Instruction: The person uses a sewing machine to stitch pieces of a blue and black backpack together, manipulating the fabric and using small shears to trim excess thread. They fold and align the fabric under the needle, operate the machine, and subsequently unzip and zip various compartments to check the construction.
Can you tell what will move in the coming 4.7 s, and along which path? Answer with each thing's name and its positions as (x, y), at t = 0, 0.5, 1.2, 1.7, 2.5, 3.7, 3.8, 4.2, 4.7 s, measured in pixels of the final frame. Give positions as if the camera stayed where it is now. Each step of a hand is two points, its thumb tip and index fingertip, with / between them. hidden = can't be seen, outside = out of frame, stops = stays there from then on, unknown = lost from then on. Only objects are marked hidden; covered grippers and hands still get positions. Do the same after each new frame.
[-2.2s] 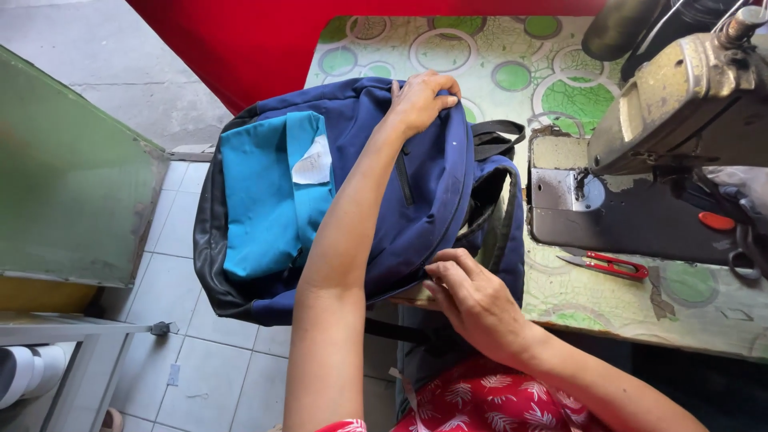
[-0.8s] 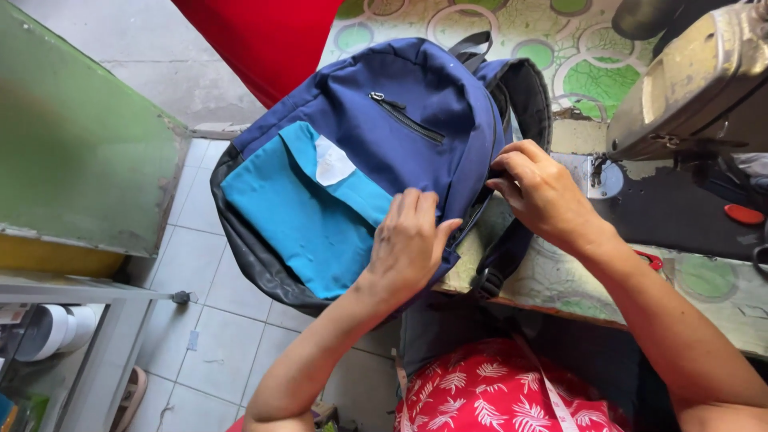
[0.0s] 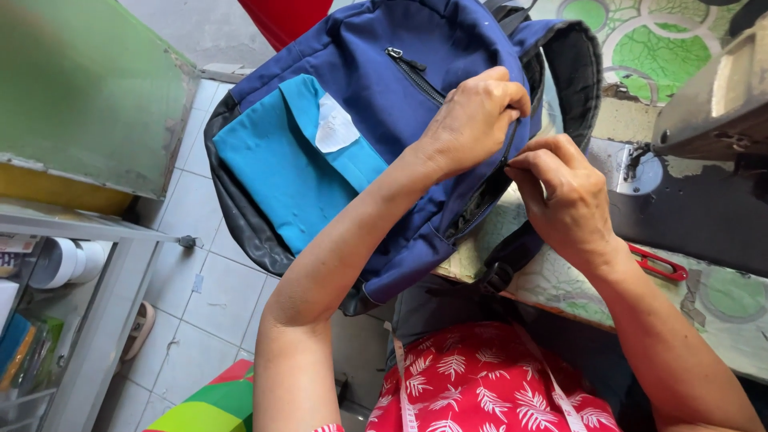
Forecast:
left hand: (512, 107)/(524, 117) (507, 104)/(519, 88) (445, 251)/(451, 248) (456, 234)/(446, 210) (421, 231)/(432, 224) (415, 241)/(430, 225) (415, 240)/(429, 225) (416, 241)/(439, 217) (445, 215)/(454, 202)
right hand: (513, 164)/(514, 164) (480, 206)/(481, 205) (480, 206)/(485, 209) (477, 212)/(481, 209) (465, 246)/(453, 241) (461, 219)/(454, 212) (458, 222)/(457, 213) (447, 232)/(456, 218) (453, 228)/(453, 227)

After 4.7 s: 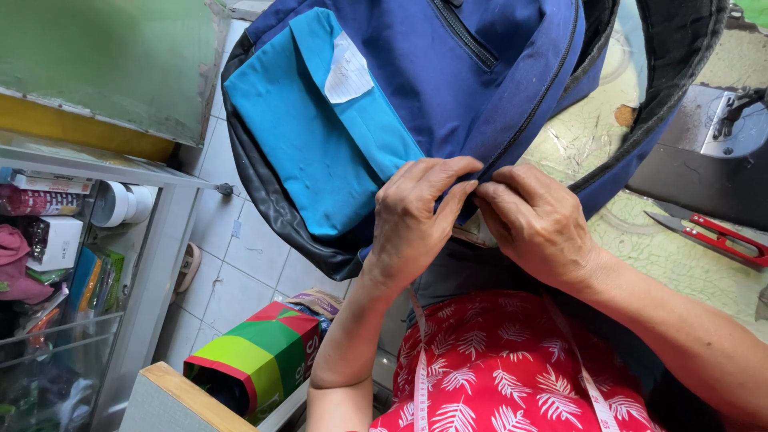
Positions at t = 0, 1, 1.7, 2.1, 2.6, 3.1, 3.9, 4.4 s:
blue and black backpack: (410, 94) (399, 101) (414, 109) (428, 86) (410, 62) (406, 63) (411, 69) (414, 71)
left hand: (471, 178)/(482, 163) (415, 179)/(411, 163) (334, 121)/(332, 125) (401, 79)/(376, 79) (398, 65)/(371, 68) (396, 67)/(369, 68) (396, 70)/(376, 67) (409, 87)/(361, 48)
right hand: (481, 191)/(481, 191) (508, 143)/(492, 105) (513, 97)/(538, 61) (514, 99)/(541, 76) (434, 186)/(433, 155) (417, 160)/(425, 157) (415, 167)/(426, 162) (429, 165)/(432, 157)

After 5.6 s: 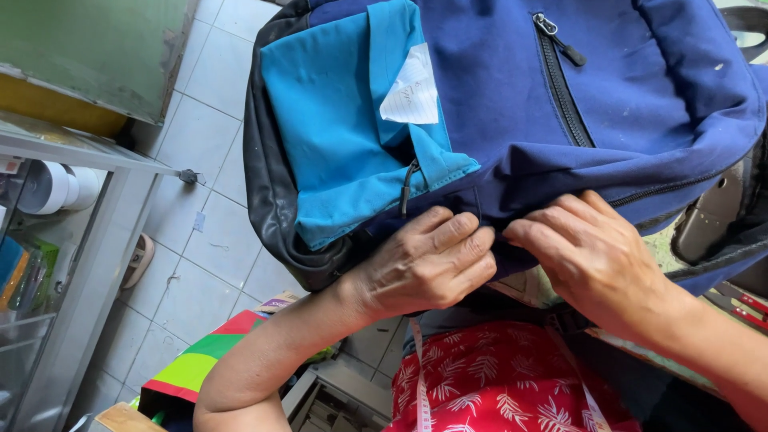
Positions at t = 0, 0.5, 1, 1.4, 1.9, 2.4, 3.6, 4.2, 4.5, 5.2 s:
blue and black backpack: (498, 118) (501, 120) (506, 126) (499, 127) (495, 130) stops
left hand: (494, 249)/(476, 262) (483, 215)/(478, 237) (514, 305)/(495, 247) (505, 295)/(493, 252) (485, 278)/(491, 250) (499, 286)/(495, 244) (490, 251)/(481, 242) (495, 244)/(491, 248) stops
right hand: (528, 238)/(509, 231) (537, 221)/(514, 231) (512, 232)/(503, 230) (522, 220)/(536, 222) (539, 282)/(519, 259) (524, 283)/(513, 258) (493, 237)/(504, 245) (531, 223)/(495, 226) (516, 214)/(495, 232) (525, 227)/(519, 233)

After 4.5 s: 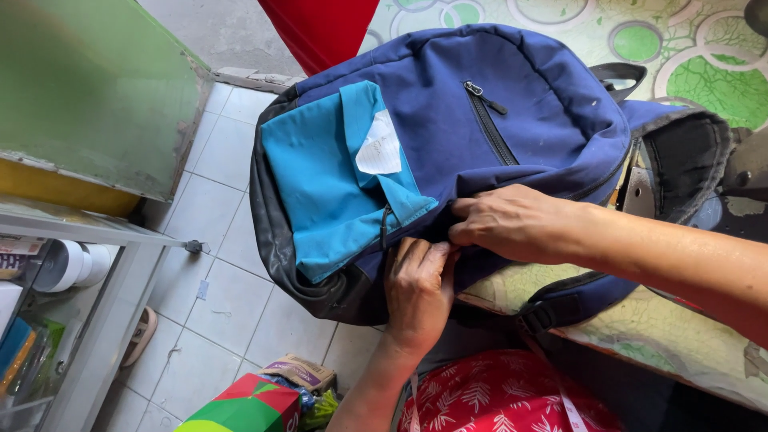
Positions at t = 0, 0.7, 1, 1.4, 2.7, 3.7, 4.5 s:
blue and black backpack: (444, 164) (444, 165) (443, 162) (446, 165) (441, 166) (450, 164) (462, 164)
left hand: (457, 248)/(450, 255) (455, 250)/(454, 256) (448, 248)/(452, 254) (453, 249)/(449, 255) (453, 246)/(451, 250) (461, 224)/(466, 220) (458, 205)/(448, 196)
right hand: (477, 229)/(464, 247) (483, 236)/(480, 243) (497, 234)/(489, 244) (499, 245)/(486, 248) (546, 245)/(513, 224) (484, 222)/(494, 224) (480, 220)/(499, 224)

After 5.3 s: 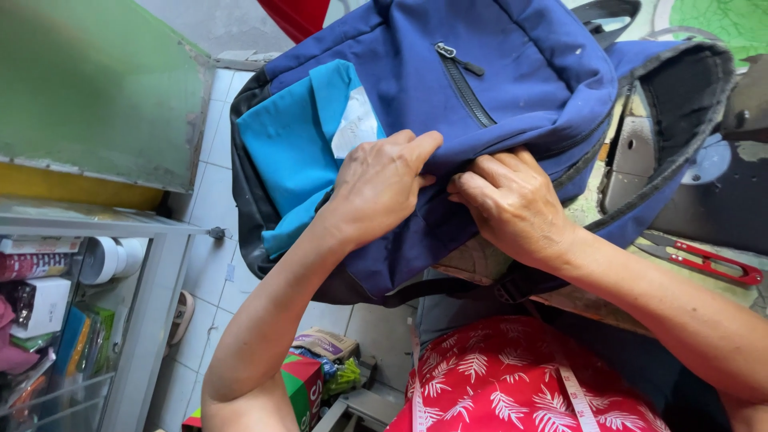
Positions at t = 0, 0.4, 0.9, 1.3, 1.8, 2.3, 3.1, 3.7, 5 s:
blue and black backpack: (430, 138) (431, 144) (434, 134) (427, 138) (420, 147) (418, 149) (416, 150) (419, 148) (405, 154)
left hand: (428, 180)/(431, 160) (419, 166)/(430, 146) (443, 200)/(435, 152) (446, 200)/(428, 156) (443, 206)/(427, 153) (445, 207)/(423, 156) (438, 209)/(429, 153) (445, 207)/(422, 161) (441, 199)/(425, 156)
right hand: (448, 190)/(461, 190) (445, 189)/(455, 187) (449, 185)/(464, 189) (507, 179)/(501, 169) (526, 178)/(516, 178) (528, 165)/(523, 182) (529, 166)/(534, 169) (665, 72)/(664, 65) (464, 211)/(485, 204)

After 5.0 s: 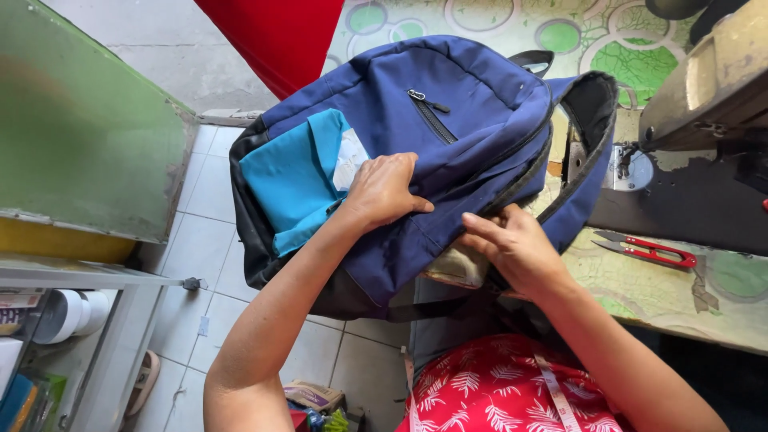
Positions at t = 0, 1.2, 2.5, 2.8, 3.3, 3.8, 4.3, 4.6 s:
blue and black backpack: (398, 172) (379, 241) (538, 315) (550, 324) (551, 340) (547, 334) (554, 325) (553, 324)
left hand: (430, 210)/(413, 175) (407, 254)/(352, 207) (486, 310)/(485, 278) (506, 315)/(501, 300) (544, 341)/(531, 319) (554, 324)/(541, 316) (557, 317)/(552, 327) (558, 319)/(554, 326)
right hand: (453, 211)/(468, 209) (404, 232)/(409, 181) (531, 295)/(525, 267) (540, 305)/(529, 273) (550, 337)/(527, 296) (553, 338)/(532, 272) (620, 363)/(618, 352) (597, 348)/(607, 333)

